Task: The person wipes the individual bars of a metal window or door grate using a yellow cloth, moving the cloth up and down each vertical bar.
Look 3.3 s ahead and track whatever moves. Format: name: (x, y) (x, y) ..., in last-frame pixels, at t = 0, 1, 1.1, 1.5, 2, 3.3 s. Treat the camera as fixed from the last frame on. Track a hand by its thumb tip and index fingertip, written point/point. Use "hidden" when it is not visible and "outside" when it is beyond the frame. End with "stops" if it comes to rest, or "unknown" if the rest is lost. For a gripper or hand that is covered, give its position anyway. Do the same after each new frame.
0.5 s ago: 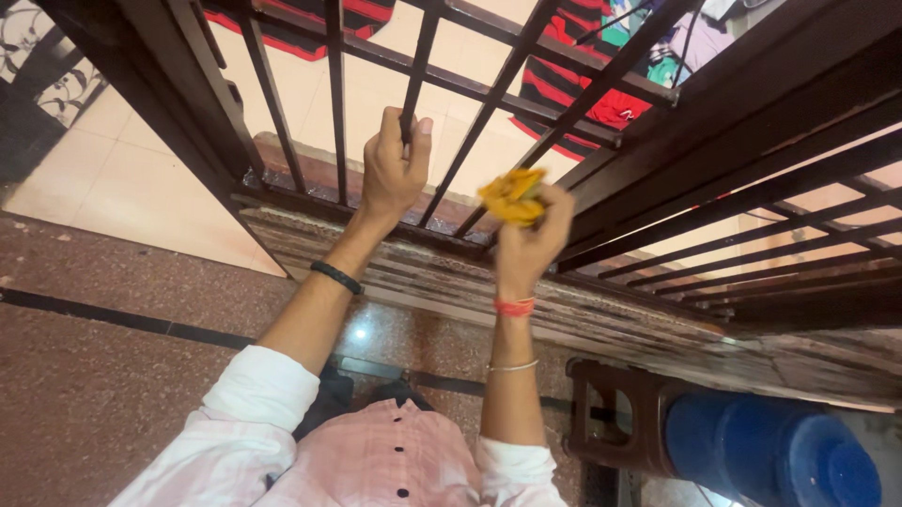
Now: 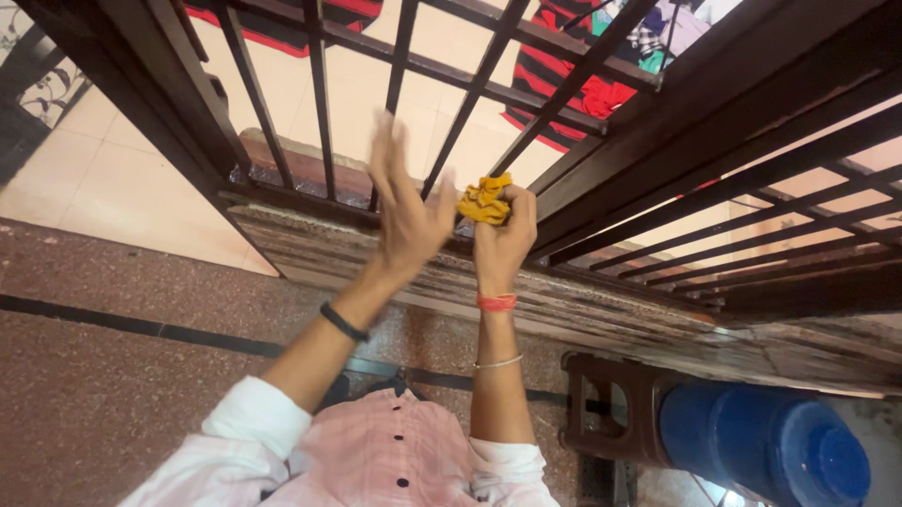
yellow cloth: (486, 200) (504, 154) (503, 155) (511, 158) (484, 191) (475, 199)
left hand: (451, 168)/(398, 125) (479, 114)/(467, 110) (480, 114)/(468, 113) (482, 118)/(474, 119) (477, 120)/(472, 124) (469, 124)/(466, 125)
right hand: (489, 210)/(500, 195) (511, 180)/(520, 140) (511, 182)/(520, 143) (505, 183)/(522, 142) (478, 210)/(494, 176) (475, 209)/(481, 174)

